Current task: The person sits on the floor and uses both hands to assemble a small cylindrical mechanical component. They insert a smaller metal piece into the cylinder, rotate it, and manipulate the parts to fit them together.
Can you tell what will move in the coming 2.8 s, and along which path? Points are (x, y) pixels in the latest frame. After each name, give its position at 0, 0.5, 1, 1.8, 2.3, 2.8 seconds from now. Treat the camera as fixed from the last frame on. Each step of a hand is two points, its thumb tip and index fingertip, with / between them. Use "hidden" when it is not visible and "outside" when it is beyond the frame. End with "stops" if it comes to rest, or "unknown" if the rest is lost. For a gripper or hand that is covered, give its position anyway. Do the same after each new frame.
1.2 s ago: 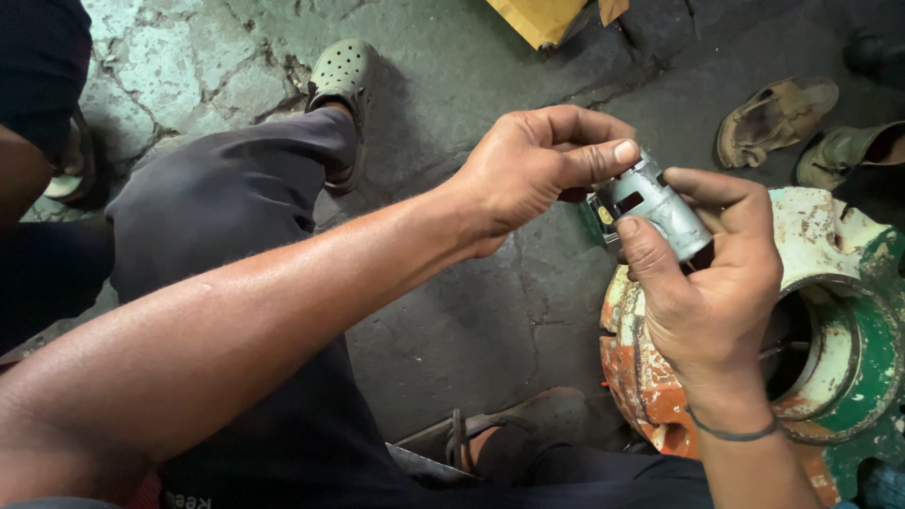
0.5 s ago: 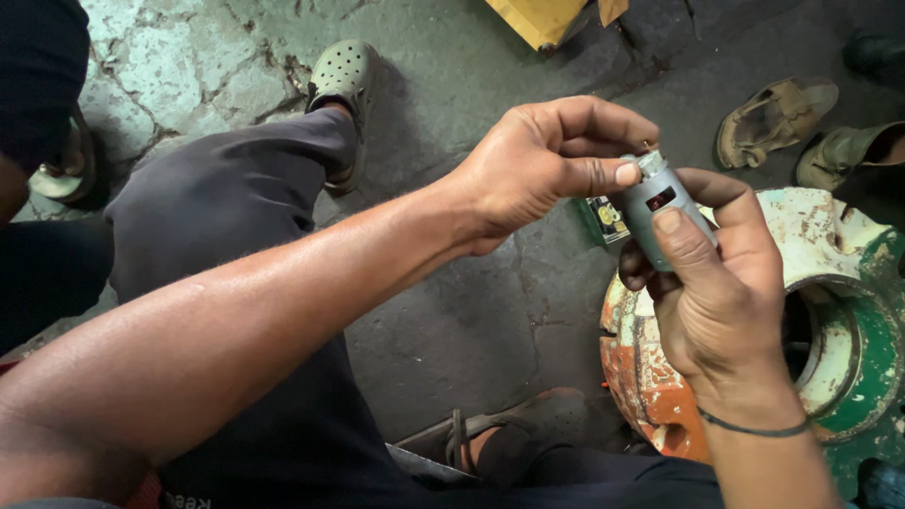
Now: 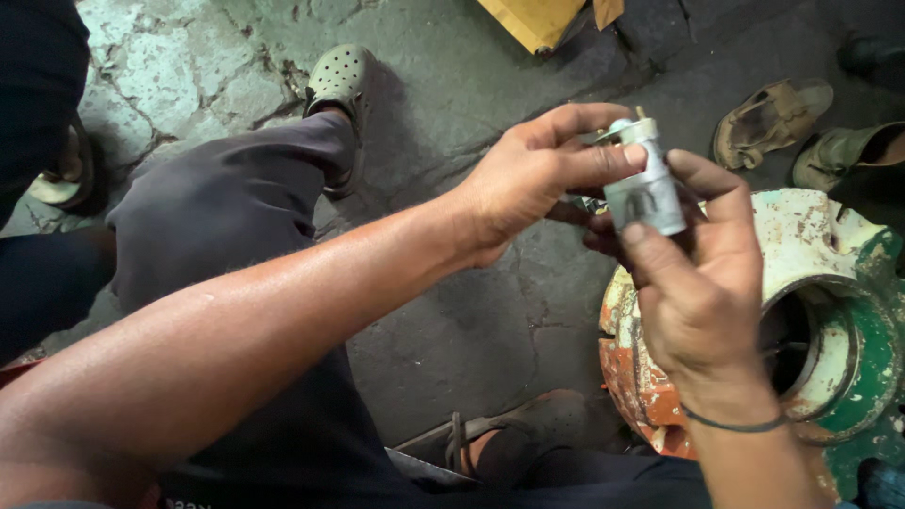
small silver cylindrical motor with white end cap: (643, 187) (603, 184) (588, 221) (592, 222) (582, 229) (571, 218)
left hand: (631, 154)/(621, 126) (625, 208)/(628, 156) (599, 171)/(627, 200) (594, 167)/(618, 212) (587, 180)/(606, 219) (590, 162)/(591, 189)
right hand: (634, 228)/(670, 162) (657, 215)/(696, 164) (650, 217)/(648, 175) (649, 198)/(642, 186) (627, 200)/(615, 189) (640, 183)/(643, 165)

